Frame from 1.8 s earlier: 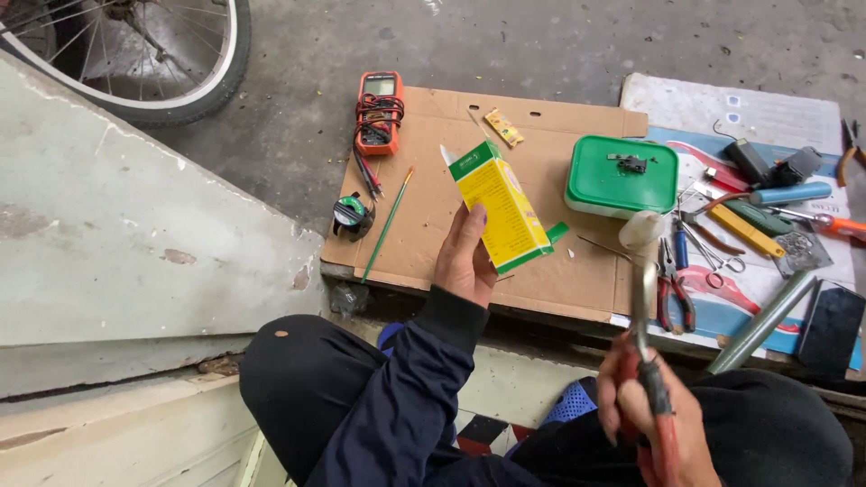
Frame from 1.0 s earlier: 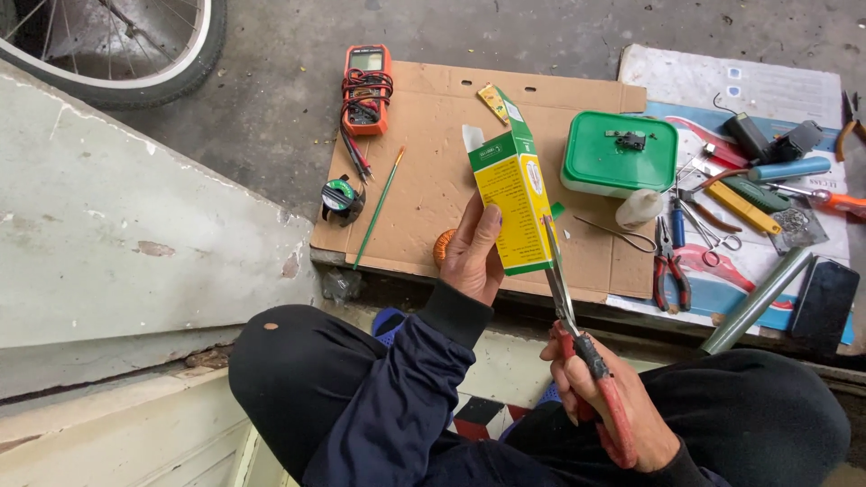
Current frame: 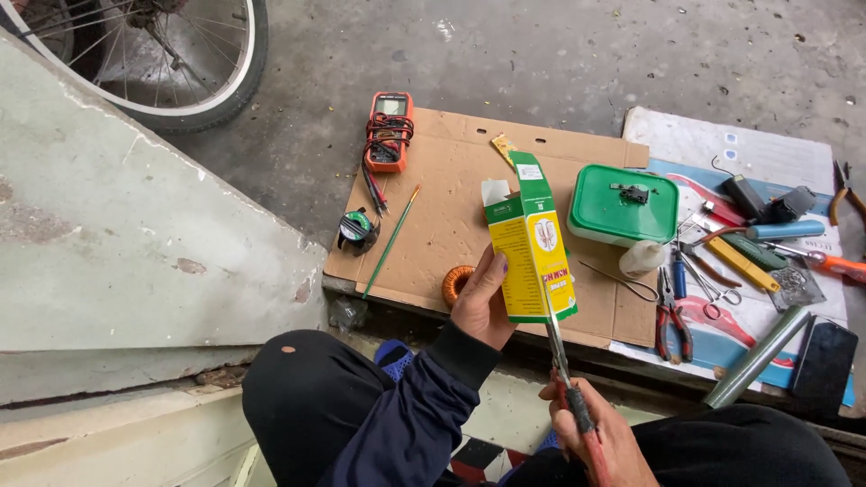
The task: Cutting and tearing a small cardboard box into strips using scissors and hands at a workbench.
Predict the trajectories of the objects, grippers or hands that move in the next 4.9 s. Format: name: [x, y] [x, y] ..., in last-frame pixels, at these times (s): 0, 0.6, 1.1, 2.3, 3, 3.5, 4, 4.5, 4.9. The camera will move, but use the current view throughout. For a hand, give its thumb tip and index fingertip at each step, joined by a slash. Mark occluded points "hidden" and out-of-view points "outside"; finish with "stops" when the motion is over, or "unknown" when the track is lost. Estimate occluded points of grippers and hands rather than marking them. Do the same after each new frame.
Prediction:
yellow and green cardboard box: [532, 253] [499, 247] [503, 255] [501, 258] stops
large red-handled scissors: [567, 390] [550, 398] [548, 403] [551, 379] [553, 375] [552, 374] [550, 373] [554, 377] [554, 382]
left hand: [500, 262]/[512, 238] [530, 275]/[481, 215] [536, 283]/[481, 219] [458, 242]/[485, 240] [467, 242]/[474, 225] [466, 245]/[470, 225] [464, 244]/[468, 225] [467, 244]/[472, 225] [471, 246]/[473, 222]
right hand: [552, 405]/[543, 400] [553, 428]/[540, 425] [534, 417]/[535, 430] [550, 407]/[526, 382] [553, 398]/[531, 382] [549, 395]/[529, 384] [549, 394]/[528, 386] [549, 396]/[534, 400] [537, 406]/[534, 406]

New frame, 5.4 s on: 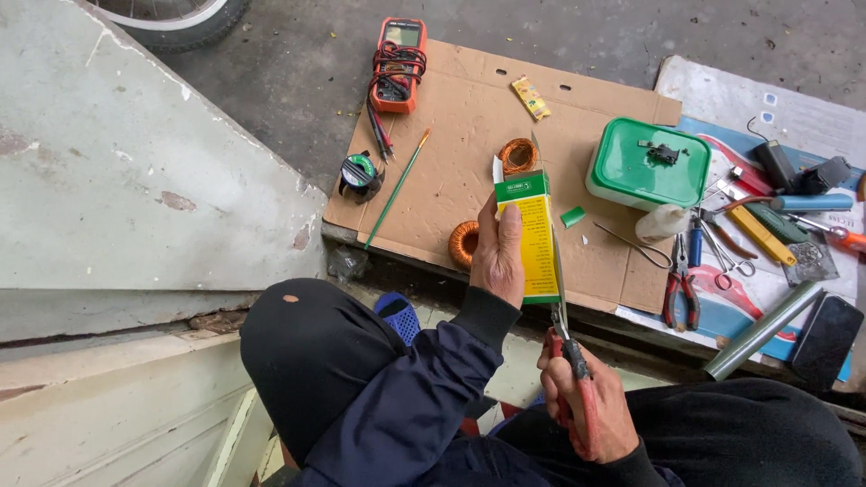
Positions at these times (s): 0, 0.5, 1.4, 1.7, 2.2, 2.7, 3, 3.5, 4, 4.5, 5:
yellow and green cardboard box: [533, 238] [544, 251] [549, 258] [550, 257] [553, 257] [551, 255] [555, 259] [550, 263] [569, 268] [576, 265] [584, 256]
large red-handled scissors: [566, 342] [570, 333] [574, 334] [574, 335] [578, 330] [577, 319] [583, 313] [581, 318] [605, 326] [595, 327] [595, 332]
left hand: [505, 216]/[503, 188] [520, 227]/[514, 199] [527, 234]/[522, 202] [530, 235]/[523, 200] [532, 237]/[524, 202] [533, 238]/[522, 194] [542, 242]/[530, 199] [559, 219]/[548, 186] [572, 210]/[576, 172] [575, 217]/[568, 198] [580, 207]/[570, 193]
right hand: [550, 358]/[539, 366] [557, 341]/[538, 355] [552, 340]/[546, 358] [550, 340]/[548, 360] [563, 326]/[545, 352] [577, 324]/[547, 347] [584, 319]/[552, 347] [580, 322]/[556, 357] [583, 342]/[587, 379] [570, 344]/[573, 360] [562, 347]/[577, 363]

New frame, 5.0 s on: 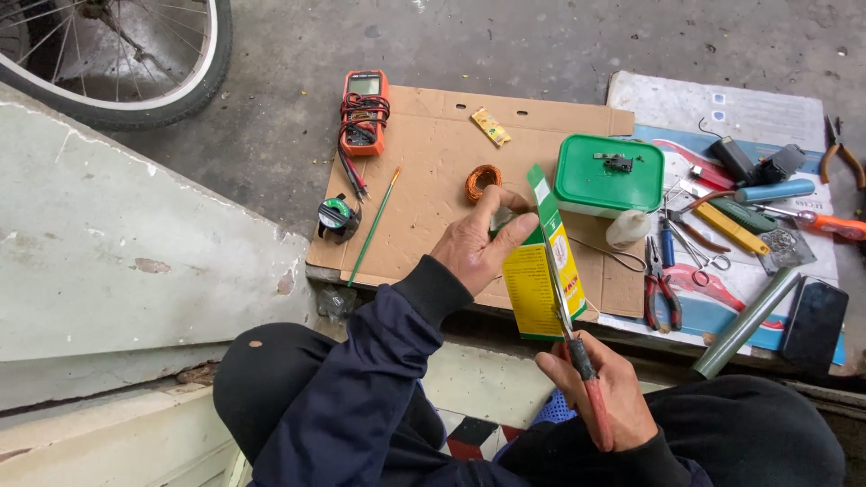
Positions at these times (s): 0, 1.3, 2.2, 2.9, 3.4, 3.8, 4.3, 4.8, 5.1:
yellow and green cardboard box: [540, 271] [524, 283] [517, 289] [521, 290] [524, 291] [525, 300] [512, 312] stops
large red-handled scissors: [572, 342] [575, 348] [566, 345] [570, 354] [570, 362] [574, 371] [562, 376] stops
left hand: [526, 225]/[521, 212] [502, 227]/[506, 233] [504, 239]/[490, 234] [506, 242]/[501, 232] [497, 238]/[491, 232] [494, 248]/[488, 241] [499, 265]/[504, 257] stops
right hand: [542, 360]/[559, 374] [555, 373]/[558, 377] [547, 360]/[558, 394] [543, 380]/[546, 397] [539, 381]/[534, 387] [543, 390]/[547, 399] [530, 398]/[529, 389] [528, 395]/[529, 388] [527, 391]/[527, 389]

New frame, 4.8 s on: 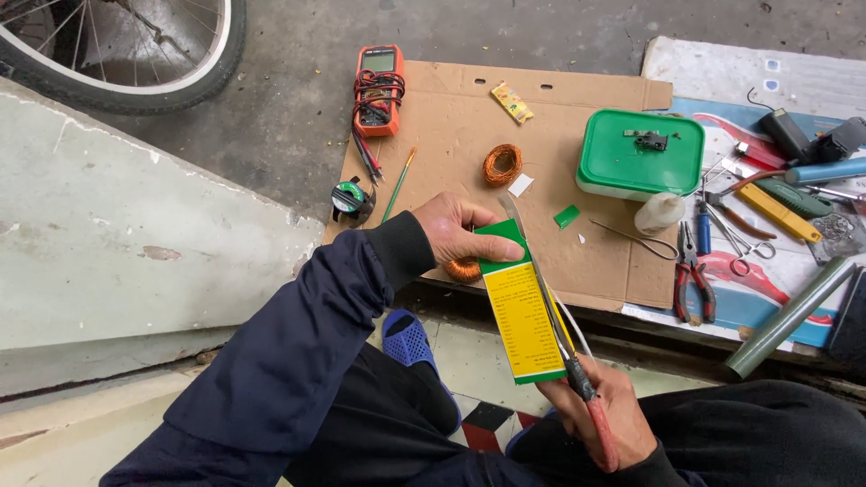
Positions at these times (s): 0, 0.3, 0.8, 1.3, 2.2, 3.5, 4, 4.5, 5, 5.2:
yellow and green cardboard box: [521, 306] [518, 303] [518, 194] [517, 168] [545, 138] [579, 133] [556, 101] [552, 105] [567, 203] [556, 181]
large red-handled scissors: [572, 367] [571, 364] [647, 313] [606, 273] stops
left hand: [509, 258]/[512, 250] [507, 254]/[511, 248] [459, 133]/[467, 138] [420, 143]/[440, 145] [437, 114]/[464, 122] [542, 126]/[534, 119] [505, 92]/[499, 83] [500, 101]/[497, 88] [527, 183]/[536, 174] [535, 145]/[515, 78]
right hand: [538, 385]/[540, 377] [538, 380]/[538, 378] [623, 318]/[591, 336] [581, 290]/[607, 301] [592, 150]/[592, 149] [637, 151]/[637, 118] [700, 126]/[672, 94] [704, 132]/[669, 106] [604, 195]/[583, 169] [581, 176]/[579, 165]

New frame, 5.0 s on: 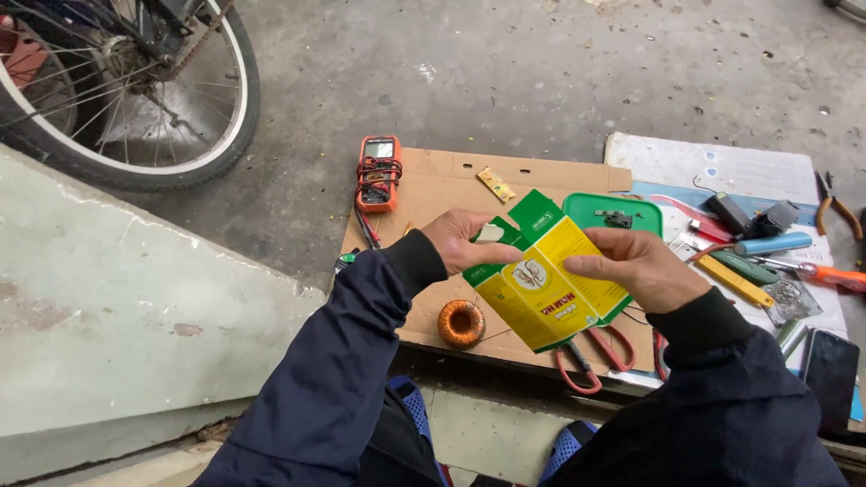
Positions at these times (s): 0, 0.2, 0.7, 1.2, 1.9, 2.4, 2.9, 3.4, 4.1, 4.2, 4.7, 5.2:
yellow and green cardboard box: [545, 275] [534, 256] [542, 215] [498, 242] [501, 280] [508, 281] [511, 293] [508, 303] [501, 314] [499, 314] [500, 325] [517, 362]
left hand: [509, 258]/[517, 249] [515, 225]/[496, 168] [523, 271]/[499, 229] [485, 303]/[466, 262] [503, 318]/[479, 268] [508, 320]/[480, 266] [507, 322]/[490, 278] [503, 324]/[490, 287] [505, 328]/[499, 282] [507, 322]/[500, 278] [506, 327]/[503, 290] [504, 328]/[510, 313]
right hand: [577, 269]/[558, 243] [556, 252]/[554, 241] [508, 282]/[497, 260] [486, 324]/[473, 303] [520, 291]/[518, 286] [522, 290]/[523, 285] [518, 295]/[520, 286] [521, 282]/[517, 280] [518, 296]/[515, 294] [516, 301]/[509, 299] [517, 307]/[508, 300] [540, 300]/[541, 290]

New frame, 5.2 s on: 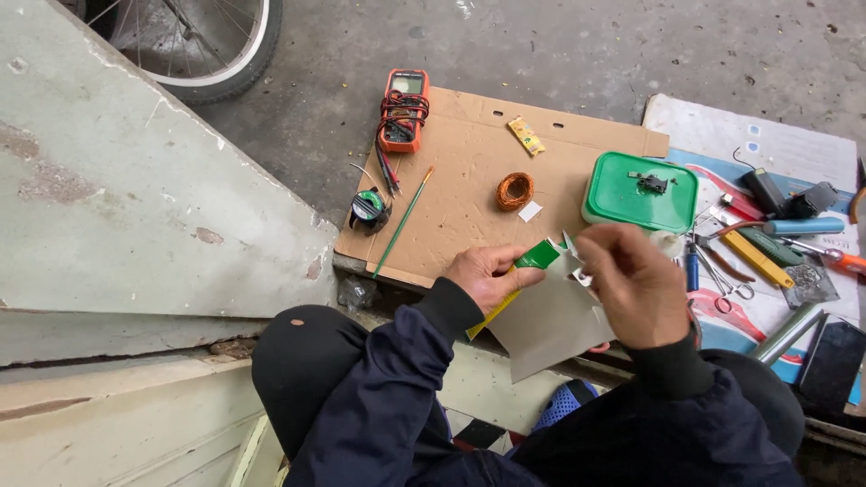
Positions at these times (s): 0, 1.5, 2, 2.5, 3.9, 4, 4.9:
yellow and green cardboard box: [544, 308] [540, 309] [534, 299] [523, 297] [530, 273] [530, 274] [523, 277]
left hand: [536, 274]/[541, 261] [512, 295]/[523, 267] [508, 273]/[520, 256] [513, 261]/[516, 252] [530, 203]/[524, 203] [532, 206]/[525, 203] [523, 207]/[520, 207]
right hand: [580, 246]/[581, 237] [586, 272]/[573, 265] [588, 266]/[576, 250] [584, 271]/[572, 253] [582, 249]/[565, 246] [582, 250]/[567, 246] [573, 251]/[555, 251]

